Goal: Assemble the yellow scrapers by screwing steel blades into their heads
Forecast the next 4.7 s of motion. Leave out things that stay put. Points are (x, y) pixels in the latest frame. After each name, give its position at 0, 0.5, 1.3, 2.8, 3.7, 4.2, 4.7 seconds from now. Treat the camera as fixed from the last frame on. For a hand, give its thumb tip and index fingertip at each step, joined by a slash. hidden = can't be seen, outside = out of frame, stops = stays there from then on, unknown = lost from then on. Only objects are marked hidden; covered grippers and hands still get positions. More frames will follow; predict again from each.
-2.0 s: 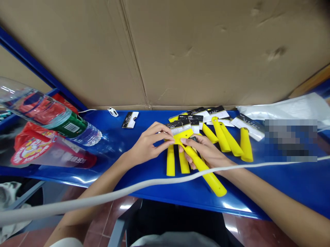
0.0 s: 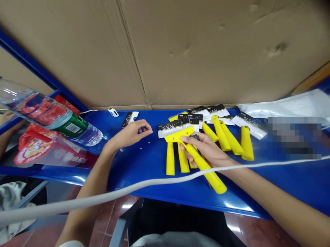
yellow scraper: (199, 158) (200, 170) (201, 170) (203, 120) (171, 124) (171, 131) (172, 134)
black and yellow screwdriver: (196, 140) (189, 147) (190, 146) (220, 150) (229, 137) stops
left hand: (154, 131)/(151, 133) (177, 147)/(178, 146) (171, 151)/(181, 147) (195, 137)/(215, 109) (179, 131)/(176, 102) (173, 142)/(179, 108) (177, 142)/(182, 112)
right hand: (179, 137)/(182, 148) (171, 155)/(177, 163) (173, 152)/(177, 159) (208, 122)/(206, 121) (212, 110)/(205, 109) (209, 118)/(202, 111) (208, 118)/(201, 113)

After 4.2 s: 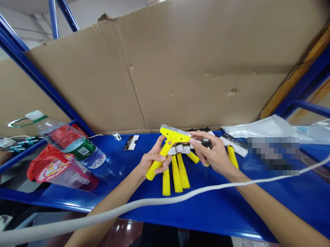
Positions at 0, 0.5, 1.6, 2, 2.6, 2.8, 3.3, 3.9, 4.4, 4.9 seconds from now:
yellow scraper: (164, 151) (164, 153) (159, 147) (139, 132) (131, 130) (132, 131) (132, 132) (151, 144) (155, 146) (155, 146)
black and yellow screwdriver: (206, 155) (206, 156) (205, 156) (177, 139) (140, 151) (141, 152) (142, 145) (166, 110) stops
left hand: (165, 160)/(170, 133) (168, 160)/(172, 135) (161, 155)/(163, 128) (142, 136)/(136, 117) (133, 132)/(128, 119) (134, 133)/(128, 118) (134, 133)/(129, 120) (152, 143)/(152, 129) (156, 146)/(157, 130) (156, 147)/(156, 130)
right hand: (190, 140)/(186, 134) (189, 139)/(186, 136) (191, 137)/(192, 139) (167, 130)/(169, 126) (136, 155)/(136, 150) (138, 156)/(138, 151) (138, 147)/(139, 142) (159, 111)/(166, 107) (161, 112)/(166, 108) (160, 114)/(164, 110)

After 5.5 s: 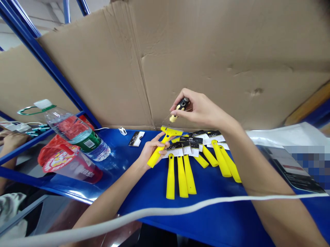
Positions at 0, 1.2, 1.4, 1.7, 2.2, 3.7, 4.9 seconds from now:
black and yellow screwdriver: (177, 112) (177, 112) (177, 112) (178, 111) (178, 111) (171, 112) (173, 111)
right hand: (172, 112)/(176, 108) (171, 115)/(175, 110) (171, 114)/(175, 110) (171, 113)/(176, 109) (171, 112)/(177, 108) (167, 117)/(162, 102) (168, 116)/(166, 99)

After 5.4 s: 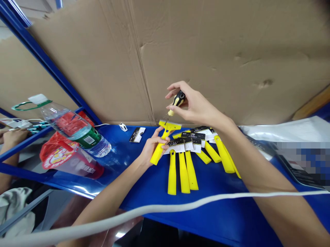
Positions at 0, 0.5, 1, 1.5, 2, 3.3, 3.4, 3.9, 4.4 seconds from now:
right hand: (170, 110)/(167, 93) (167, 111)/(167, 93) (167, 111)/(166, 94) (168, 112)/(165, 93) (169, 112)/(165, 94) (166, 111)/(169, 100) (168, 111)/(169, 98) (168, 112)/(170, 100) (164, 110)/(168, 97)

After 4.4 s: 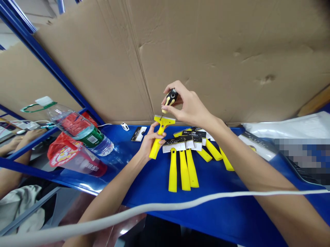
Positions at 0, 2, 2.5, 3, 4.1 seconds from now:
black and yellow screwdriver: (169, 102) (181, 101) (180, 104) (178, 105) (179, 101)
right hand: (163, 109)/(166, 96) (174, 108)/(178, 96) (176, 111)/(177, 100) (175, 112)/(176, 102) (170, 108)/(174, 95)

